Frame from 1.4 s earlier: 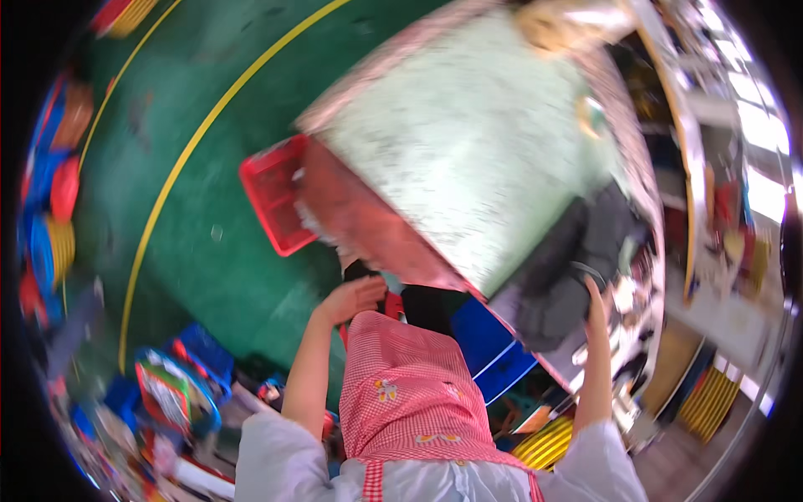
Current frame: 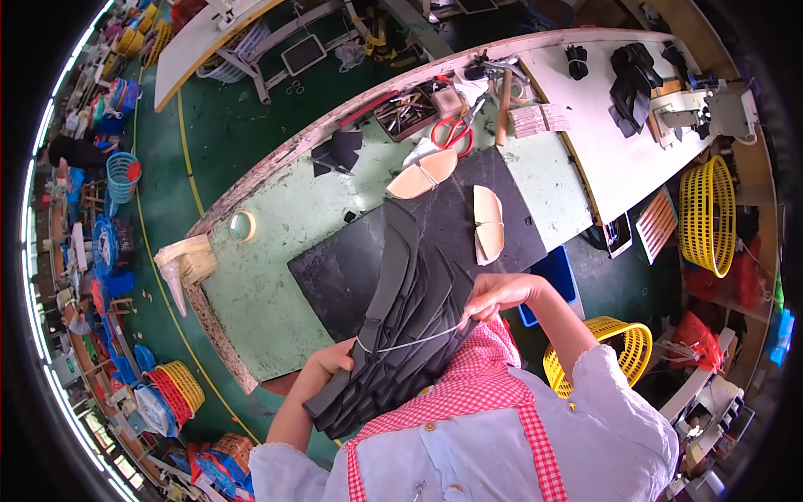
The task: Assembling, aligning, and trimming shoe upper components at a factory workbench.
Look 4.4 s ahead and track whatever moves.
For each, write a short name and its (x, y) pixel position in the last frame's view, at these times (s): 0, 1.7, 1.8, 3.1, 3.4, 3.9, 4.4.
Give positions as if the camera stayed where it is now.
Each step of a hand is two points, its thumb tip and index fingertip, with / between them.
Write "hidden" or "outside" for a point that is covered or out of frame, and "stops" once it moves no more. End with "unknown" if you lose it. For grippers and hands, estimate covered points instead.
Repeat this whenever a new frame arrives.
stack of dark grey shoe uppers: (395, 333) (330, 194) (327, 191) stops
white rubber band: (408, 344) (554, 256) (554, 264) (555, 246) stops
stack of tan heel reinforcements: (488, 225) (488, 225) (488, 225) (488, 225) (488, 225) (488, 225) (474, 215)
left hand: (350, 366)/(385, 340) (330, 235)/(325, 206) (332, 242)/(328, 214) (344, 269)/(336, 242) (342, 265)/(337, 240) (358, 240)/(368, 230) (477, 240)/(455, 215)
right hand: (463, 310)/(462, 325) (564, 258)/(573, 252) (558, 264)/(564, 262) (460, 325)/(460, 311) (477, 406)/(489, 394) (511, 255)/(520, 242) (488, 224)/(489, 218)

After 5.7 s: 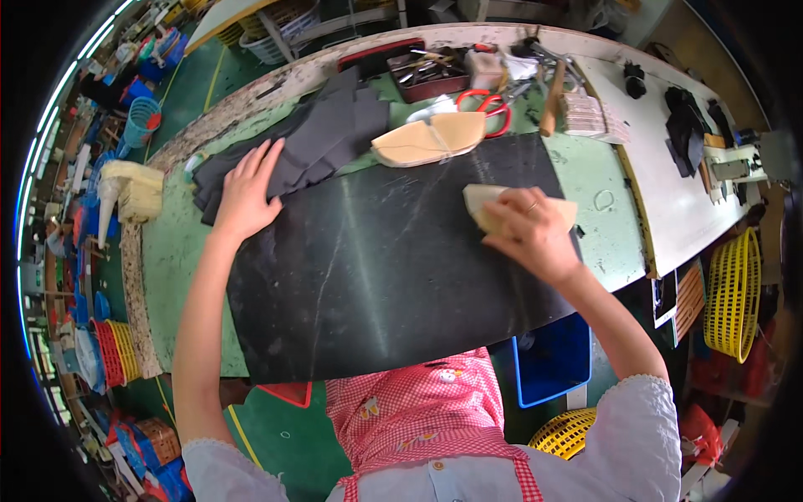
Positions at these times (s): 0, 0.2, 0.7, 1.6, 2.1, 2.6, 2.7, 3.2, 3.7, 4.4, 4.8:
stack of tan heel reinforcements: (517, 208) (512, 191) (519, 191) (519, 191) (519, 191) (519, 191) (519, 191) (511, 185) (480, 201) stops
dark grey shoe upper: hidden (292, 161) (301, 252) (301, 252) (301, 252) (301, 252) (301, 252) (331, 307) (332, 317) stops
white tan-backed heel reinforcement: hidden hidden hidden hidden hidden hidden hidden (518, 196) (500, 215) (364, 206) (435, 260)
left hand: (272, 197)/(282, 141) (265, 196)/(290, 151) (307, 393)/(325, 390) (341, 427)/(345, 422) (356, 429)/(361, 423) (344, 452)/(349, 449) (317, 415)/(324, 412) (362, 318)/(356, 278) (432, 257)/(467, 287) (334, 265)/(349, 292) (387, 290)/(404, 327)
right hand: (498, 235)/(495, 208) (502, 221)/(500, 211) (520, 319)/(521, 324) (474, 379)/(473, 382) (488, 394)/(485, 401) (516, 424)/(511, 433) (517, 361)/(514, 365) (513, 203)/(515, 192) (497, 253)/(497, 247) (497, 225)/(490, 201) (423, 313)/(401, 288)

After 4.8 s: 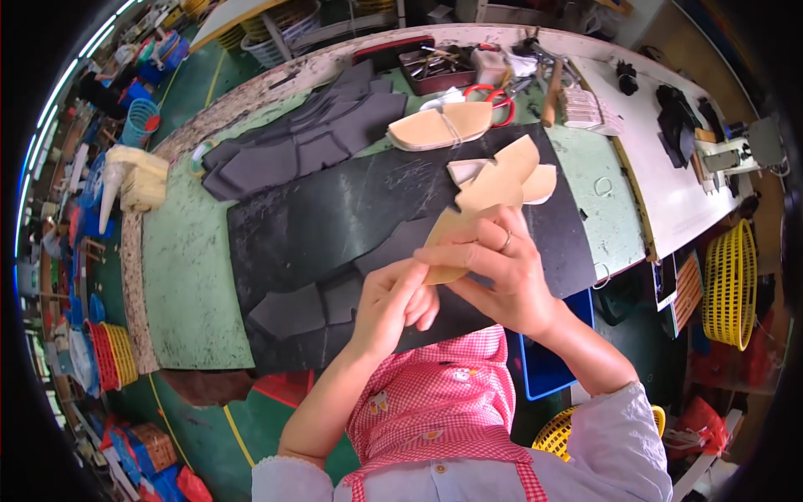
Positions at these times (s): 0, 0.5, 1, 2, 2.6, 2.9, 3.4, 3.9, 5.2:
stack of dark grey shoe uppers: (301, 138) (301, 138) (301, 138) (301, 138) (301, 138) (301, 138) (306, 138) (271, 178) (271, 178)
dark grey shoe upper: (341, 295) (341, 295) (341, 295) (341, 295) (349, 268) (354, 275) (221, 286) stops
white tan-backed heel reinforcement: (454, 232) (412, 242) (475, 264) (379, 296) (372, 288) (365, 296) (221, 292) stops
small bunch of dark grey uppers: hidden hidden hidden hidden hidden hidden hidden (323, 209) (310, 235)
white tan-backed heel reinforcement: hidden hidden hidden hidden hidden hidden (499, 165) (500, 162) (402, 251)
left hand: (412, 257)/(427, 296) (455, 297)/(453, 311) (499, 326)/(463, 341) (294, 291)/(344, 296) (330, 311)/(306, 307) (334, 307)/(318, 286) (299, 177)/(268, 135) (322, 195)/(317, 141) (440, 320)/(435, 319)
right hand: (446, 281)/(427, 252) (473, 300)/(469, 283) (497, 325)/(494, 314) (413, 299)/(421, 297) (391, 270)/(412, 253) (409, 302)/(394, 271) (499, 198)/(496, 191) (506, 190)/(507, 187) (456, 309)/(449, 297)

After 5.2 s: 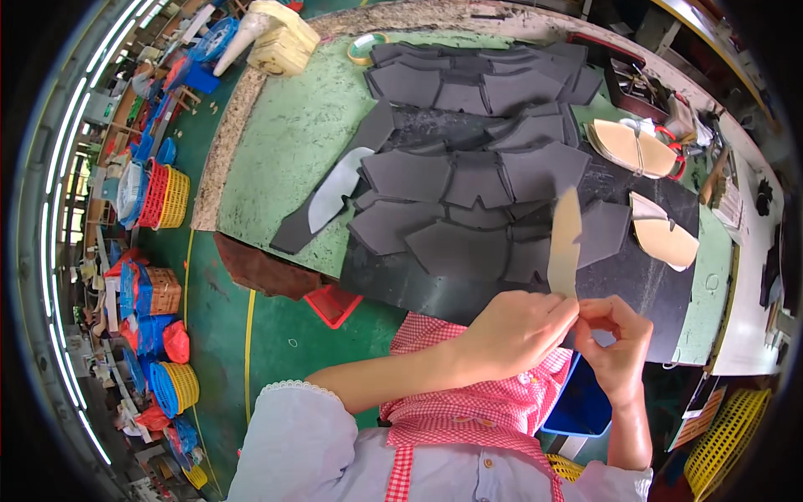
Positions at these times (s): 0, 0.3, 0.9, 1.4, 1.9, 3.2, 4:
stack of tan heel reinforcements: (662, 235) (662, 235) (662, 235) (662, 235) (662, 235) (662, 235) (648, 223)
dark grey shoe upper: (524, 254) (524, 254) (524, 254) (524, 254) (524, 254) (531, 232) (332, 178)
white tan-backed heel reinforcement: (565, 245) (578, 266) (530, 344) (530, 356) (501, 360) (534, 254) (332, 183)
left hand: (567, 327)/(563, 324) (578, 346)/(548, 341) (499, 340)/(535, 306) (519, 354)/(554, 332) (476, 356)/(528, 316) (498, 252)/(495, 222) (489, 177)/(509, 129)
right hand: (579, 323)/(581, 310) (576, 341)/(579, 327) (602, 358)/(607, 340) (573, 351)/(575, 337) (638, 380)/(640, 371) (547, 298)/(559, 264) (644, 250)/(651, 246)

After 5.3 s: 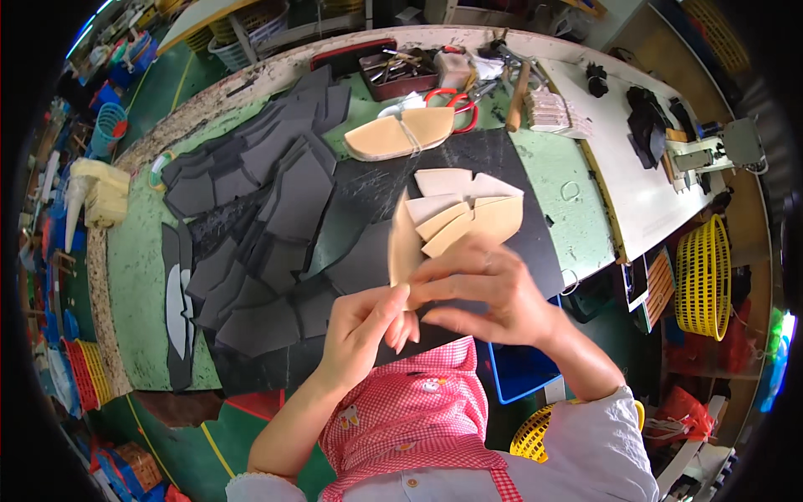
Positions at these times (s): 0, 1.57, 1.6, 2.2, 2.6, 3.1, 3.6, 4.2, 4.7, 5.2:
dark grey shoe upper: (316, 305) (316, 305) (316, 305) (316, 305) (316, 305) (316, 305) (316, 305) (316, 305) (316, 305) (315, 280)
white tan-backed heel reinforcement: (403, 245) (386, 369) (388, 372) (390, 378) (399, 397) (338, 294) (348, 289) (327, 318) (331, 297) (345, 293)
tan backing paper: hidden (383, 334) (384, 347) (445, 320) hidden hidden hidden hidden hidden hidden
left hand: (392, 292)/(404, 336) (355, 385)/(359, 312) (356, 385)/(359, 312) (338, 406)/(353, 338) (322, 404)/(363, 340) (288, 312)/(282, 333) (234, 285)/(285, 293) (277, 314)/(293, 294) (301, 305)/(288, 312) (308, 305)/(293, 290)
right hand: (438, 311)/(423, 295) (399, 348)/(385, 338) (402, 350)/(389, 340) (466, 311)/(469, 316) (438, 355)/(415, 327) (348, 294)/(367, 295) (360, 303)/(353, 288) (337, 328)/(321, 307) (347, 289)/(373, 288) (383, 273)/(408, 262)

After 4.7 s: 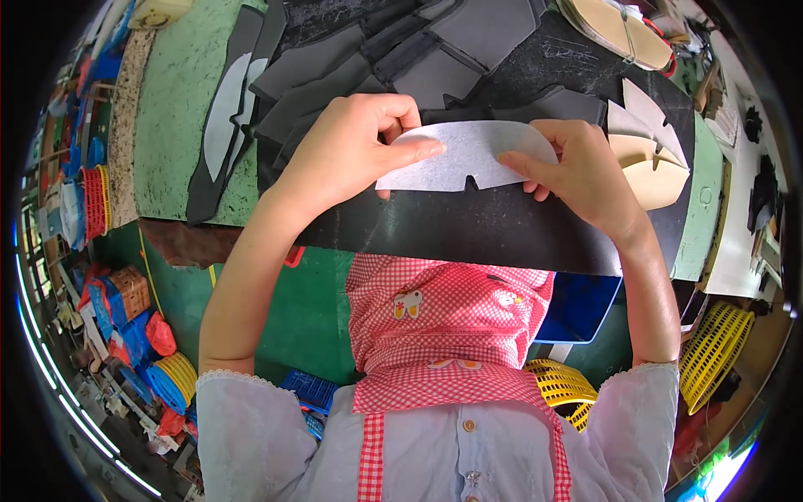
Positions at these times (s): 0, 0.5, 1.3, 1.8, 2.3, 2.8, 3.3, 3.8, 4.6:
small bunch of dark grey uppers: (420, 63) (420, 63) (420, 63) (397, 58) (424, 54) stops
dark grey shoe upper: (464, 115) (478, 125) (495, 227) (238, 153) stops
white tan-backed heel reinforcement: (467, 154) (485, 158) (502, 244) (237, 167) stops
dark grey shoe upper: hidden hidden hidden (373, 106) (449, 166) (449, 166) (449, 166) (449, 166) (458, 128)
white tan-backed heel reinforcement: hidden hidden (638, 154) (712, 167) (606, 130) (552, 140) (592, 187) (494, 288) (459, 164)
left hand: (434, 148)/(407, 151) (439, 152)/(435, 125) (479, 275)/(502, 225) (416, 129)/(402, 33) (575, 196)/(554, 215) (567, 241)/(555, 235) (586, 264)/(551, 262) (424, 282)/(493, 229) (406, 163)/(380, 144)
right hand: (507, 156)/(532, 171) (548, 159)/(581, 164) (632, 179)/(634, 170) (722, 174)/(723, 160) (590, 216)/(595, 205) (578, 232)/(584, 215) (586, 257)/(584, 246) (591, 282)/(606, 241) (513, 159)/(541, 154)

